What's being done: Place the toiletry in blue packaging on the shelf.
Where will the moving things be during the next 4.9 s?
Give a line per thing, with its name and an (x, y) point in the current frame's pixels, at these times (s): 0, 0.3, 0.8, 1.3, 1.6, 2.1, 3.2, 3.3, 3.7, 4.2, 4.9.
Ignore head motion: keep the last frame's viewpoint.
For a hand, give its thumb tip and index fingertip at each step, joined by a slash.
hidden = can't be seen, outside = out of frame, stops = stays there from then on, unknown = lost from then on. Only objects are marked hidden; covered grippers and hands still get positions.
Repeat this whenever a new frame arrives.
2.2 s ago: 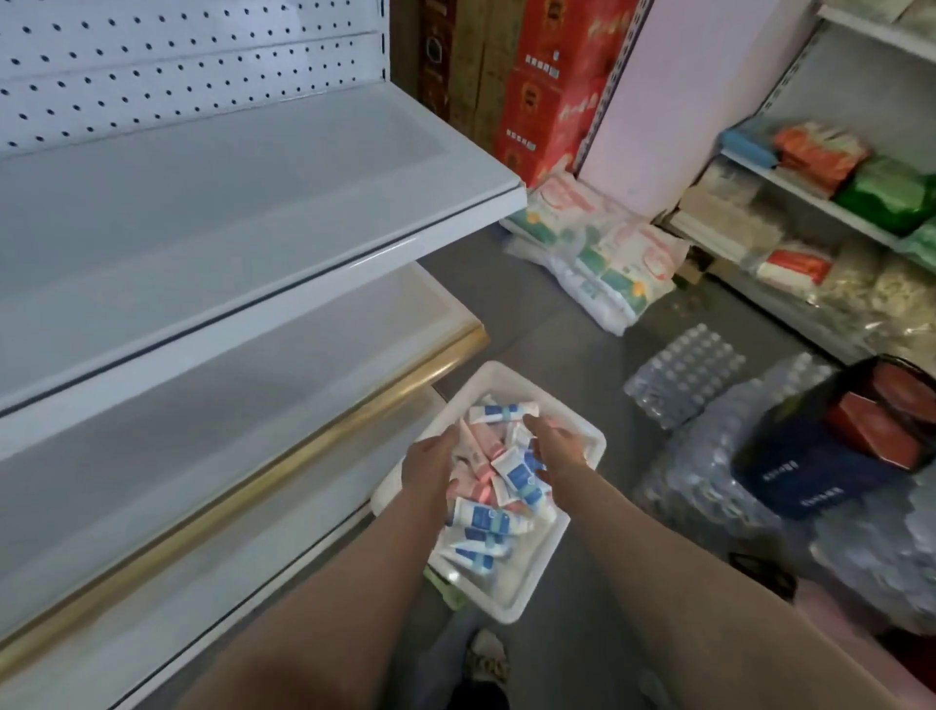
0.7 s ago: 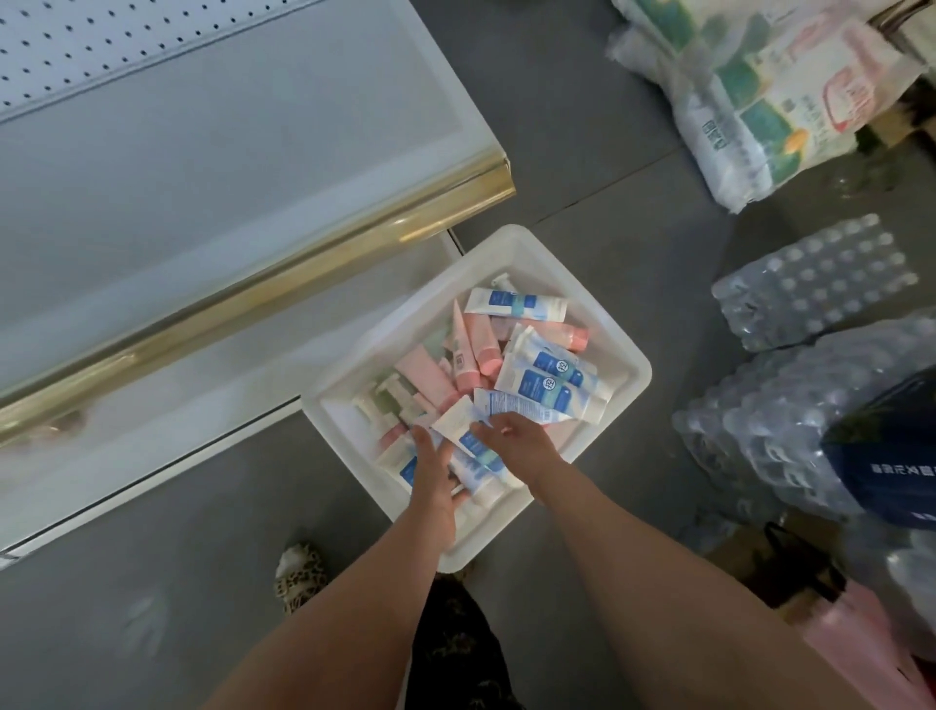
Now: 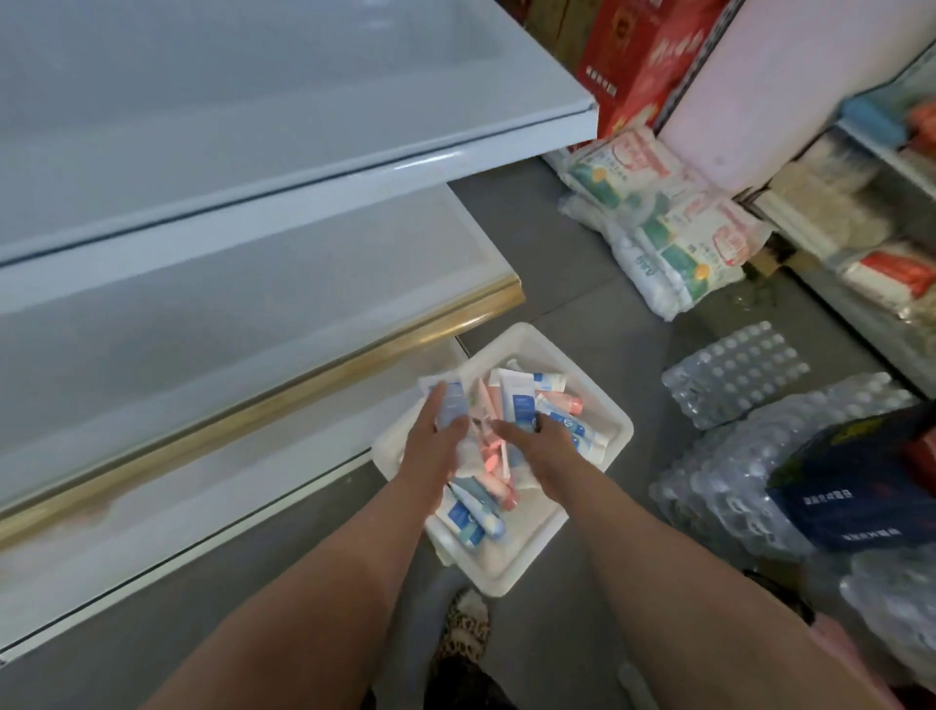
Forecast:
white and blue tube: (450, 408) (418, 351) (189, 145) outside outside outside outside outside outside outside outside
white and blue tube: (519, 411) (488, 356) (341, 216) (102, 22) outside outside outside outside outside outside outside
left hand: (467, 416)/(448, 385) (442, 365)/(429, 340) (232, 197)/(236, 165) outside outside outside outside outside outside outside outside
right hand: (490, 425)/(500, 419) (452, 355)/(475, 360) (310, 205)/(317, 227) (76, 85)/(83, 63) outside outside outside outside outside outside outside

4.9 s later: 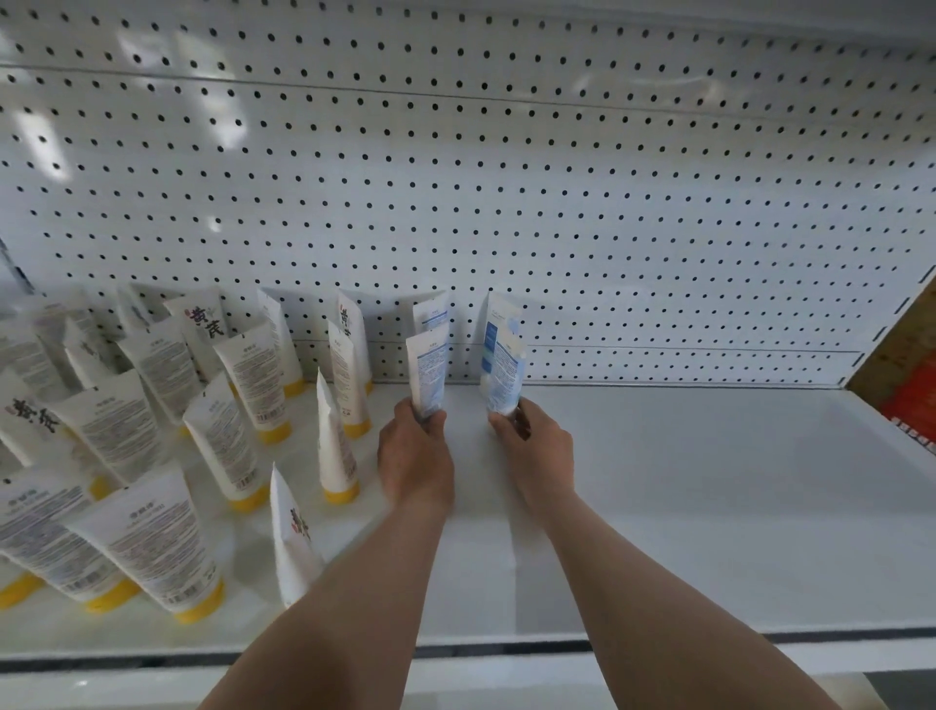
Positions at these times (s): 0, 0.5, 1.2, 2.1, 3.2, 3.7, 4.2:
left hand: (434, 411)/(415, 408) (446, 411)/(390, 402) (803, 556)/(789, 565) outside outside outside outside
right hand: (496, 417)/(508, 429) (505, 410)/(529, 404) (910, 580)/(878, 575) outside outside outside outside

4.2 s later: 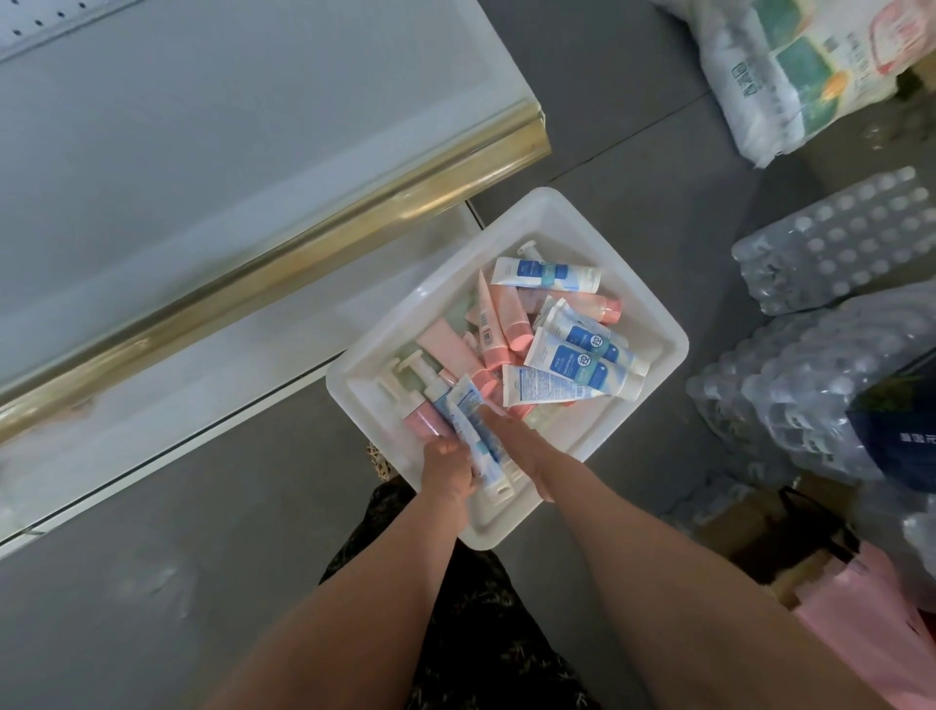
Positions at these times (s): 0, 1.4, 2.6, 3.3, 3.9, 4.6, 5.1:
left hand: (467, 449)/(467, 446) outside unknown

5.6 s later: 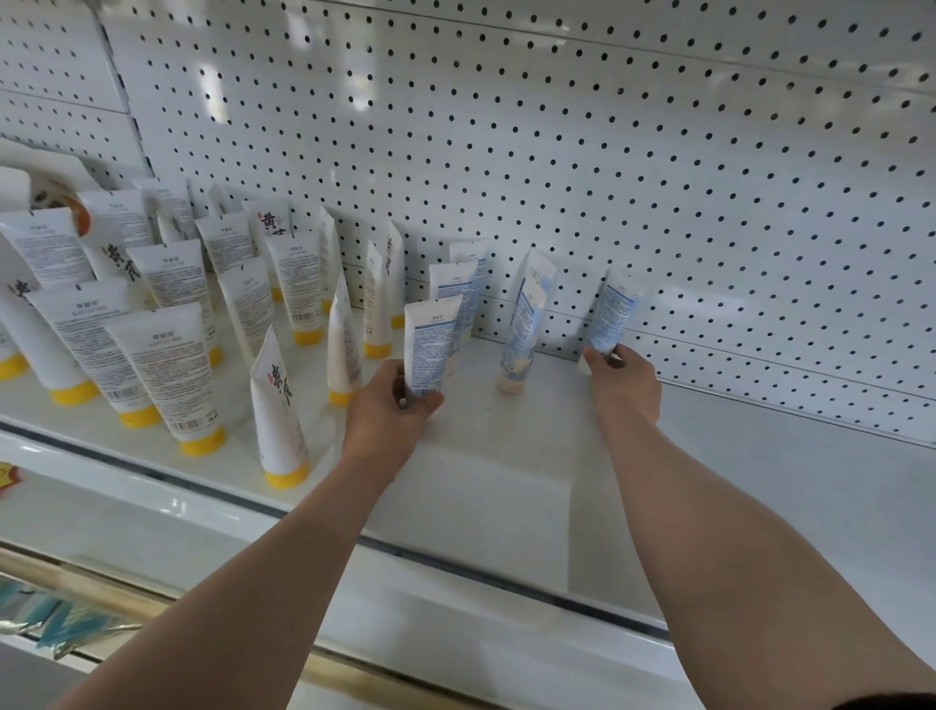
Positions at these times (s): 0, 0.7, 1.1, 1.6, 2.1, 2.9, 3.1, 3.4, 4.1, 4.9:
left hand: (438, 392)/(425, 372) (438, 393)/(426, 375) (438, 392)/(426, 374) (436, 391)/(424, 376) (443, 392)/(410, 362) (704, 586)/(661, 529) outside outside outside outside
right hand: (594, 346)/(597, 352) (592, 346)/(596, 351) (592, 346)/(595, 354) (588, 347)/(601, 347) (578, 369)/(613, 379) (833, 563)/(811, 574) outside outside outside outside

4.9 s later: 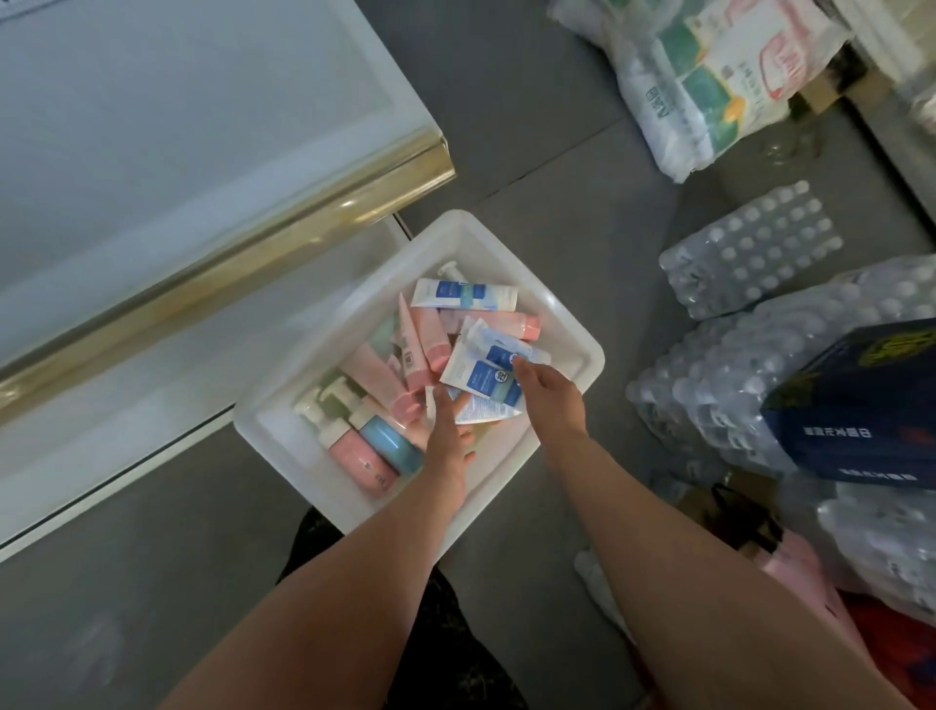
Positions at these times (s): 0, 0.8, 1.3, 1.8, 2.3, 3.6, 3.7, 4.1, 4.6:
white and blue tube: (477, 408) (438, 401) (438, 401) (438, 401) (464, 419) (103, 204) hidden hidden hidden
white and blue tube: (490, 381) (456, 351) (466, 356) (498, 346) (521, 354) (513, 125) outside hidden hidden
left hand: (438, 388)/(469, 392) (383, 369)/(421, 369) (371, 370)/(419, 375) (389, 381)/(419, 399) (465, 384)/(434, 422) (323, 202)/(293, 176) (207, 153)/(153, 76) unknown
right hand: (521, 356)/(511, 377) (463, 348)/(475, 365) (461, 362)/(465, 378) (493, 344)/(487, 359) (519, 354)/(504, 372) (474, 165)/(448, 184) (381, 62)/(361, 76) unknown

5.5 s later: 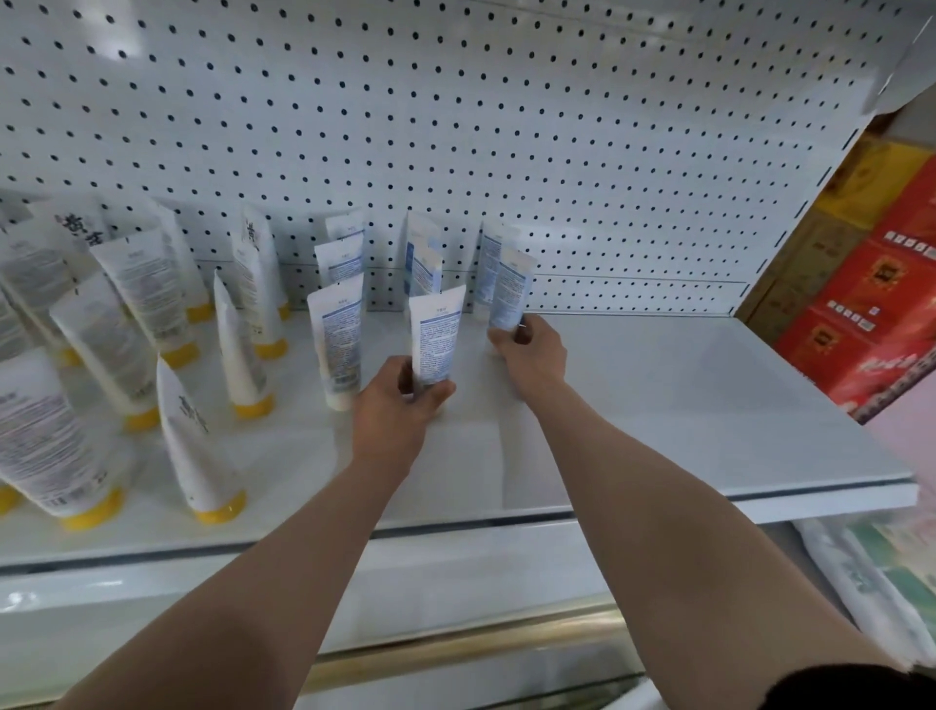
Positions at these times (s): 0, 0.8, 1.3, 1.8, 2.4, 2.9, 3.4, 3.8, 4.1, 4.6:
left hand: (448, 383)/(425, 379) (450, 382)/(423, 374) (451, 382)/(423, 372) (451, 382)/(425, 373) (454, 380)/(422, 372) (456, 388)/(384, 372) (719, 501)/(679, 509) (886, 663)/(849, 676) outside outside
right hand: (496, 331)/(505, 328) (491, 322)/(497, 317) (490, 319)/(498, 314) (490, 319)/(501, 313) (489, 322)/(512, 315) (562, 360)/(575, 368) (786, 471)/(766, 473) outside/(931, 636) outside outside

